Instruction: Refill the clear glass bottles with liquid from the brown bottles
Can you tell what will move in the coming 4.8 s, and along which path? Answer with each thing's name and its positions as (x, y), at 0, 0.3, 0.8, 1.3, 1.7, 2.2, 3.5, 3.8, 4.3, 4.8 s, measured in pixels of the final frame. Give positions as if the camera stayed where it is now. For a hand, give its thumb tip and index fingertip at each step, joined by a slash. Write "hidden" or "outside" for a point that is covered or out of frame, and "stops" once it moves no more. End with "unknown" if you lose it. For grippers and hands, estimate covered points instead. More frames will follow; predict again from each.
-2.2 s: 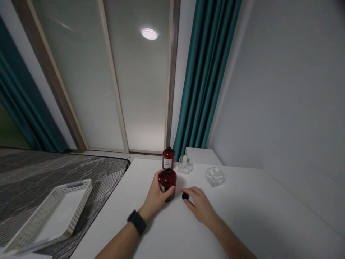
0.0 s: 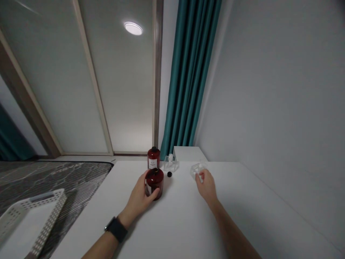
square clear glass bottle: (198, 172) (200, 172) (193, 176) (165, 201) (164, 202) (166, 206) stops
white pump top with tube: (199, 166) (201, 166) (194, 168) (166, 191) (165, 191) (166, 195) stops
left hand: (157, 188)/(151, 170) (155, 183)/(150, 171) (153, 182)/(149, 171) (154, 183)/(149, 171) (155, 194)/(157, 191) (170, 202)/(169, 200) (168, 219)/(166, 198) (168, 218)/(166, 198) stops
right hand: (198, 174)/(198, 175) (198, 173)/(204, 167) (191, 180)/(195, 168) (168, 212)/(166, 189) (167, 217)/(165, 191) (167, 225)/(165, 189) (169, 209)/(170, 180) (169, 208)/(170, 181) (168, 208)/(168, 181) (170, 206)/(167, 182)

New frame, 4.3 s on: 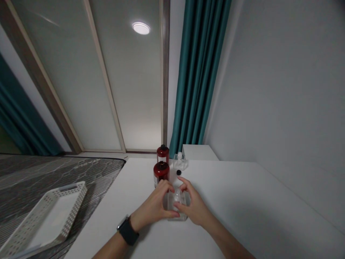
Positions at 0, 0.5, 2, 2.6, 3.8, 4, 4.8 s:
white pump top with tube: (178, 195) (178, 194) (178, 194) (178, 194) (191, 182) stops
left hand: (179, 216)/(174, 196) (179, 214)/(175, 197) (177, 211)/(173, 195) (175, 211)/(173, 191) (177, 212)/(177, 188) stops
right hand: (177, 205)/(177, 179) (179, 203)/(177, 180) (179, 203)/(176, 184) (180, 204)/(175, 185) (191, 180)/(192, 170) stops

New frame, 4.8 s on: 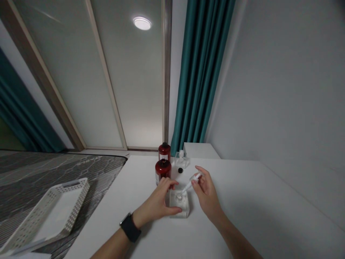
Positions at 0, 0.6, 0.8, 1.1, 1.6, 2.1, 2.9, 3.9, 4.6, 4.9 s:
white pump top with tube: (194, 180) (194, 184) (191, 189) (193, 183) (193, 182) (194, 181) (192, 181) (206, 174) (204, 174) (204, 177)
right hand: (192, 180)/(193, 168) (194, 188)/(194, 175) (191, 193)/(191, 182) (192, 185)/(194, 172) (190, 184)/(194, 169) (191, 183)/(196, 170) (194, 178)/(193, 170) (204, 175)/(207, 175) (203, 175)/(204, 170) (198, 178)/(198, 172)

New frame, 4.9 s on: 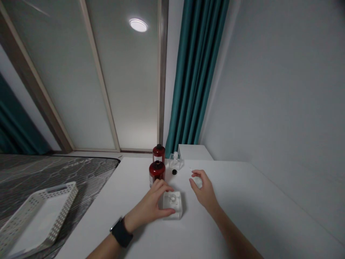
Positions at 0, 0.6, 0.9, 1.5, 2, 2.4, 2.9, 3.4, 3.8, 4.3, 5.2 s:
brown bottle without cap: (157, 174) (157, 174) (157, 176) (158, 183) (163, 188) (162, 188) (161, 190) (161, 192) (160, 189) stops
square clear glass bottle: (172, 204) (172, 205) (172, 205) (175, 201) (180, 192) (179, 191) (181, 189) stops
left hand: (172, 211)/(173, 194) (154, 179)/(153, 172) (159, 179)/(149, 163) (161, 190)/(158, 171) (167, 200)/(164, 176) (169, 196)/(163, 176) (170, 201)/(164, 177) (169, 198)/(164, 179) (162, 201)/(162, 178) (163, 202)/(162, 180) (164, 198)/(162, 179)
right hand: (191, 179)/(192, 173) (171, 221)/(170, 193) (171, 219)/(169, 193) (172, 211)/(170, 189) (177, 200)/(178, 179) (176, 203)/(180, 183) (174, 201)/(181, 173) (177, 199)/(186, 170) (176, 198)/(184, 171) (176, 199)/(184, 169) (177, 200)/(180, 173)

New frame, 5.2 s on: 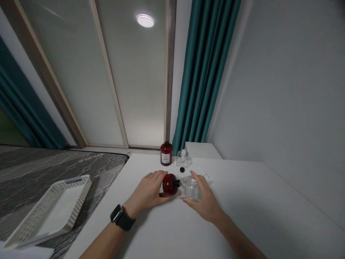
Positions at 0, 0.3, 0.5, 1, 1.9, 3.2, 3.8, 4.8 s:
brown bottle without cap: (169, 185) (169, 185) (170, 185) (171, 186) (174, 188) stops
square clear glass bottle: (191, 189) (192, 188) (193, 188) (194, 187) (197, 188) (198, 186) (197, 186) (195, 184)
left hand: (172, 195)/(171, 176) (172, 195)/(170, 176) (173, 195)/(171, 175) (176, 197)/(172, 177) (178, 198)/(174, 179) stops
right hand: (185, 198)/(189, 171) (186, 197)/(190, 170) (187, 197)/(191, 170) (189, 196)/(192, 169) (193, 197)/(192, 169) (194, 197)/(190, 167) (193, 196)/(188, 165) (191, 193)/(185, 164)

